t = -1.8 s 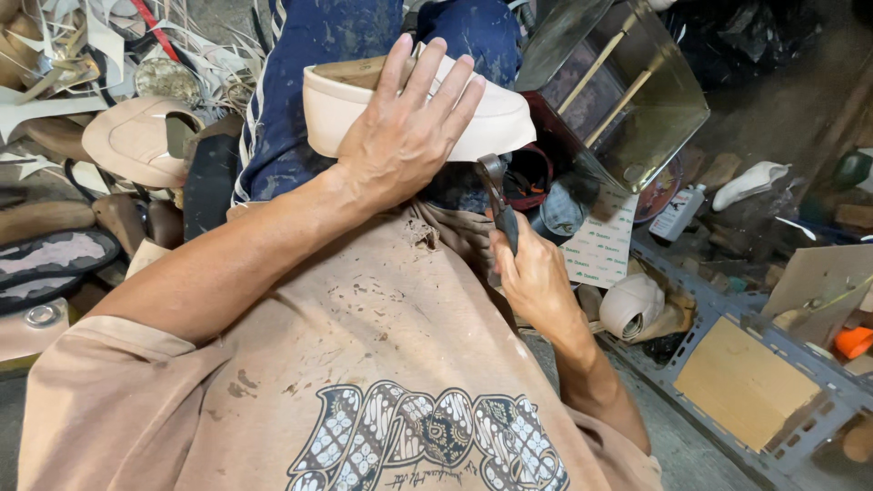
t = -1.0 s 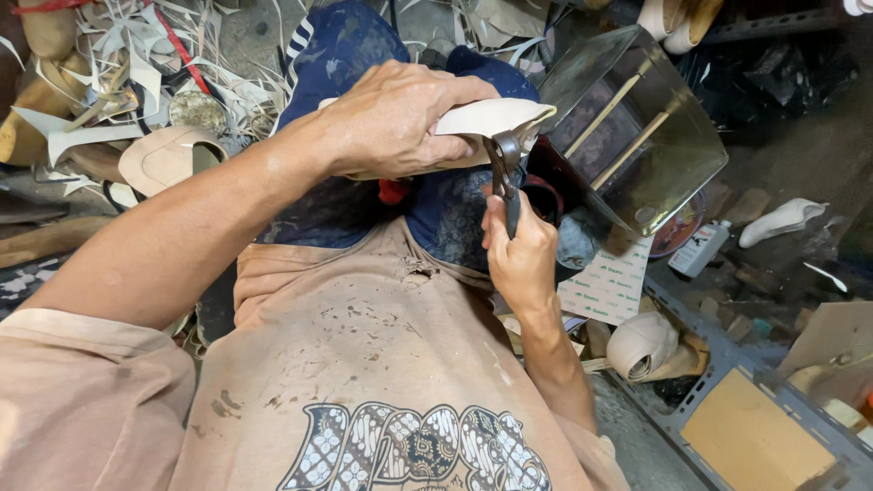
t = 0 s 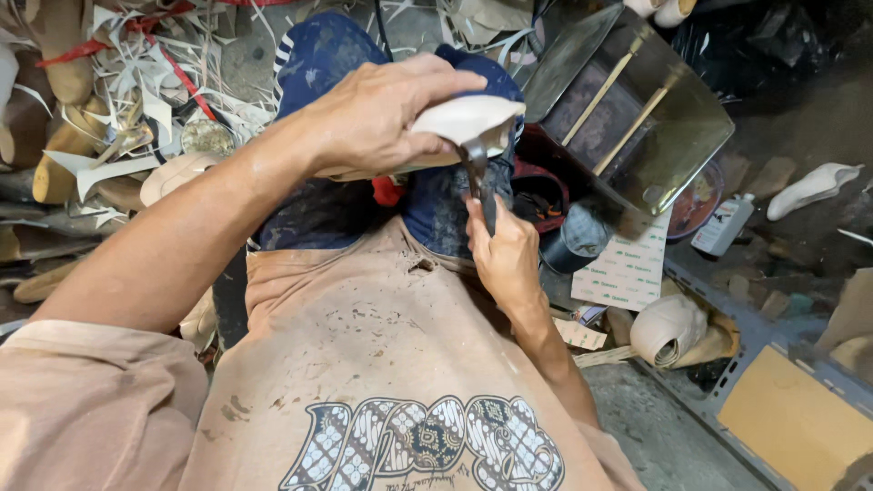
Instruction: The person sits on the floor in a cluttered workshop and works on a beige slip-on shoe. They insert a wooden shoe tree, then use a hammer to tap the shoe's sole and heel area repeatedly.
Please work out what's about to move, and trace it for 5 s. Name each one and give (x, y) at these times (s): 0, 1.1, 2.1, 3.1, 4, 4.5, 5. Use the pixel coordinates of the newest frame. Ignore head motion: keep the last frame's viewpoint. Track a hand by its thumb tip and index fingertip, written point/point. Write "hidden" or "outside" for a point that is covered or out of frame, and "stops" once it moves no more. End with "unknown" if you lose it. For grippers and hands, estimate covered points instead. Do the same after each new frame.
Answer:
beige slip-on shoe on a wooden last: (430, 132) (414, 146) (401, 132) (383, 176) (383, 112) (395, 126) (390, 141)
dark metal pincers: (479, 184) (489, 184) (435, 208) (434, 260) (416, 173) (424, 226) (423, 215)
left hand: (449, 158)/(486, 88) (446, 160)/(467, 121) (372, 183)/(360, 148) (335, 241)/(370, 211) (349, 157)/(340, 116) (360, 164)/(352, 126) (360, 187)/(350, 153)
right hand: (474, 213)/(471, 219) (480, 220)/(512, 192) (430, 248)/(423, 223) (431, 295)/(433, 279) (420, 203)/(410, 202) (439, 267)/(433, 237) (422, 253)/(427, 221)

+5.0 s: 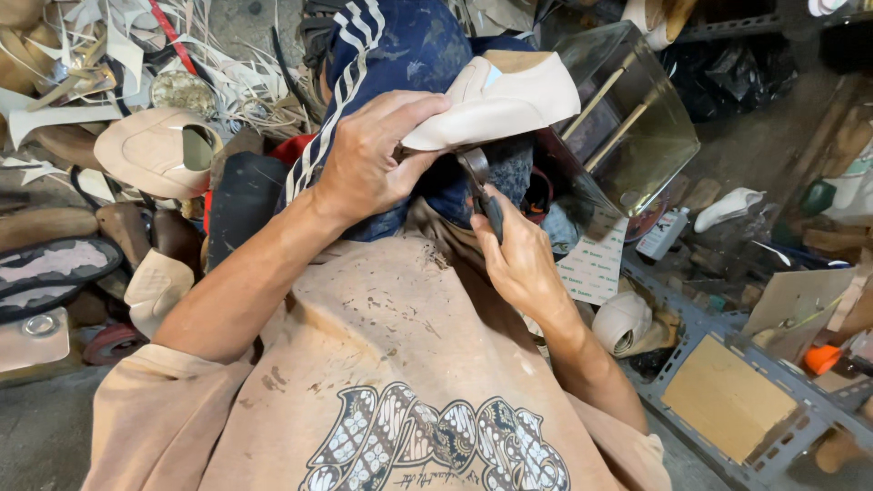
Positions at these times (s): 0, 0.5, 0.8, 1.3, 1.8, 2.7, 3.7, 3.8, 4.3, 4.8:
beige slip-on shoe on a wooden last: (491, 105) (487, 104) (481, 81) (490, 77) (492, 90) (496, 83) (473, 73) (471, 102) (454, 108) (451, 100)
dark metal pincers: (482, 188) (486, 184) (478, 149) (481, 142) (474, 172) (483, 152) (557, 205) (564, 194) (554, 169) (554, 170)
left hand: (446, 150)/(448, 112) (443, 148)/(447, 109) (427, 112)/(439, 72) (428, 108)/(444, 60) (438, 132)/(449, 91) (449, 109)/(443, 83) (461, 136)/(475, 96) (461, 151)/(471, 114) (410, 117)/(462, 107) (422, 116)/(465, 107)
right hand: (481, 226)/(481, 195) (480, 229)/(479, 215) (480, 191)/(476, 179) (480, 180)/(479, 163) (475, 202)/(472, 192) (476, 199)/(509, 157) (495, 225)/(520, 219) (530, 198)/(527, 208) (538, 172)/(527, 174) (539, 170)/(528, 171)

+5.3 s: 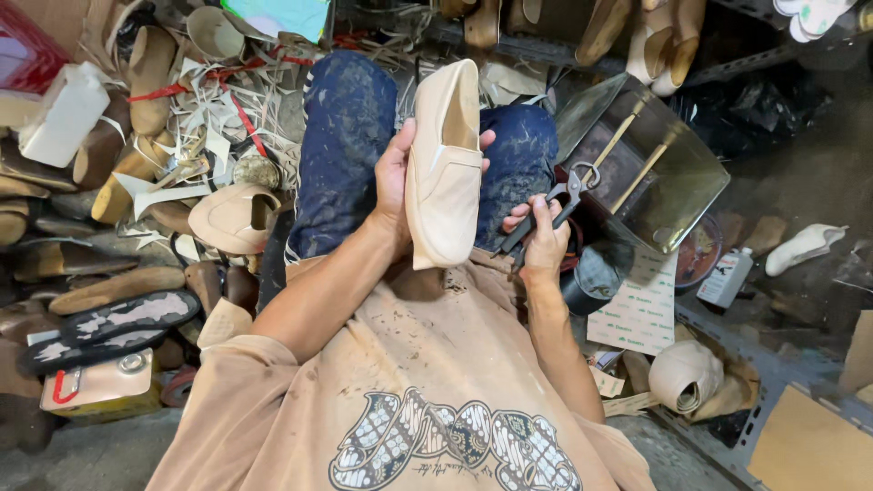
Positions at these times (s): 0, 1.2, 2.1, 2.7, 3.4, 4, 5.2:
beige slip-on shoe on a wooden last: (445, 164) (433, 167) (436, 179) (450, 195) (460, 179) (458, 194) (446, 188)
dark metal pincers: (559, 200) (559, 203) (557, 207) (554, 201) (533, 96) (514, 120) (492, 122)
left hand: (414, 137)/(458, 124) (400, 137)/(455, 122) (413, 152)/(466, 132) (411, 187)/(470, 196) (472, 137)/(479, 91) (470, 134)/(463, 125) (436, 126)/(447, 123)
right hand: (542, 207)/(534, 208) (543, 205)/(535, 208) (541, 208)/(534, 208) (526, 214)/(527, 211) (497, 134)/(506, 122) (480, 151)/(499, 140) (468, 157)/(474, 145)

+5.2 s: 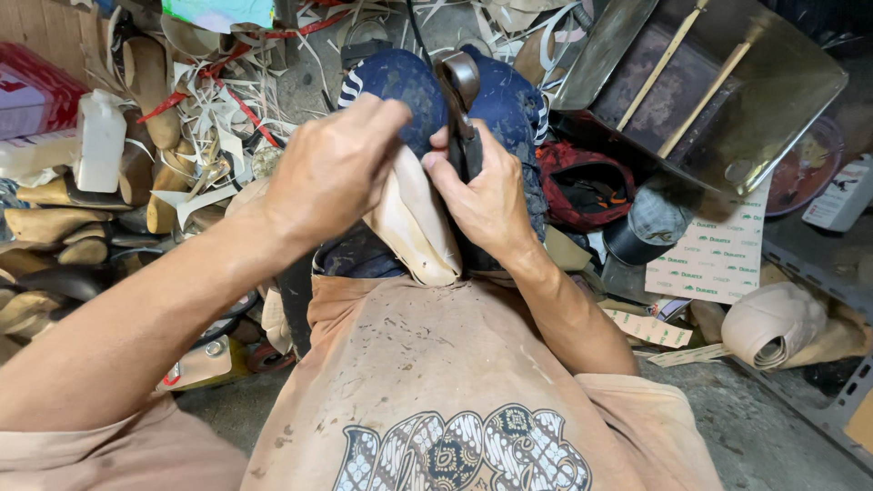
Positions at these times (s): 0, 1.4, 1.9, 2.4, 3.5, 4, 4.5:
beige slip-on shoe on a wooden last: (412, 211) (422, 199) (415, 199) (419, 193) (385, 162) (390, 166) (382, 169)
dark metal pincers: (458, 116) (472, 311) (463, 280) (465, 300) (425, 238) (431, 248) (415, 249)
left hand: (385, 141)/(398, 135) (424, 255)/(421, 210) (437, 245)/(419, 208) (442, 249)/(422, 216) (402, 206)/(362, 165) (403, 224)/(369, 180) (369, 232)/(366, 193)
right hand: (435, 166)/(441, 149) (492, 357)/(435, 328) (464, 323)/(452, 323) (473, 344)/(441, 354) (423, 261)/(423, 267) (428, 270)/(432, 276) (423, 268)/(419, 264)

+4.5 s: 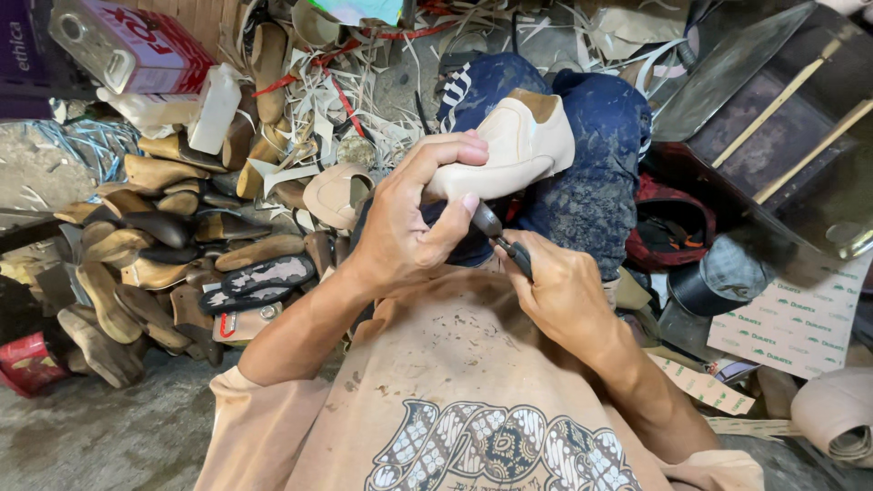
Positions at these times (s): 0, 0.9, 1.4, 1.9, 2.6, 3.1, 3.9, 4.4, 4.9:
beige slip-on shoe on a wooden last: (502, 147) (510, 139) (514, 148) (514, 148) (512, 154) (516, 150) (504, 159) (494, 162) (525, 180)
dark metal pincers: (501, 237) (512, 214) (490, 239) (510, 209) (497, 228) (507, 207) (489, 238) (567, 299) (588, 302)
left hand: (477, 205)/(481, 168) (468, 177)/(475, 130) (468, 178)/(481, 132) (468, 174)/(475, 130) (468, 180)/(474, 142) (470, 171)/(472, 134) (465, 201)/(464, 162) (460, 186)/(452, 149) (485, 183)/(491, 156)
right hand: (505, 256)/(501, 252) (531, 251)/(535, 222) (503, 272)/(499, 240) (531, 230)/(525, 215) (520, 268)/(505, 236) (520, 229)/(521, 214) (492, 261)/(493, 276) (568, 319)/(586, 295) outside

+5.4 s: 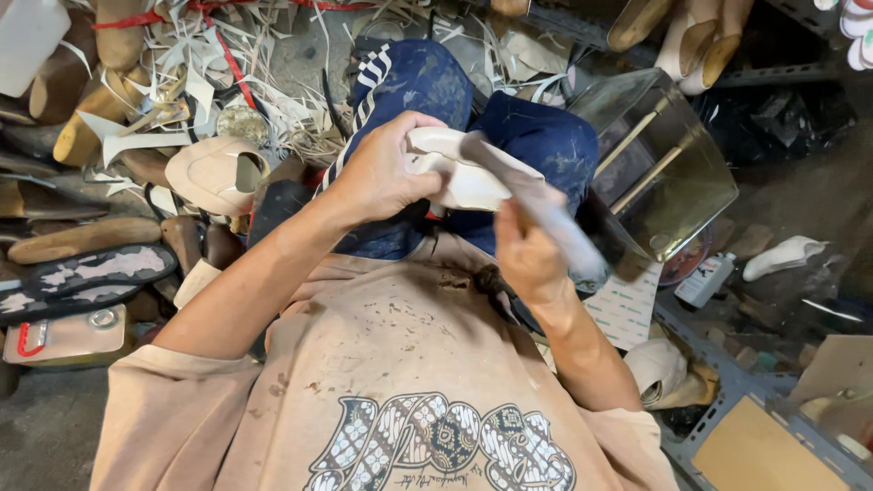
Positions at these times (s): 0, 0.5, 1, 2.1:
beige slip-on shoe on a wooden last: (467, 170) (466, 167) (459, 179) (449, 188)
wooden-handled cobbler's hammer: (532, 205) (482, 177) (575, 190) (525, 170)
left hand: (443, 186)/(445, 137) (450, 187)/(449, 134) (440, 205)/(444, 158) (434, 211)/(439, 172)
right hand: (498, 208)/(498, 208) (474, 187)/(484, 183) (542, 205)/(530, 216) (511, 195)/(522, 211)

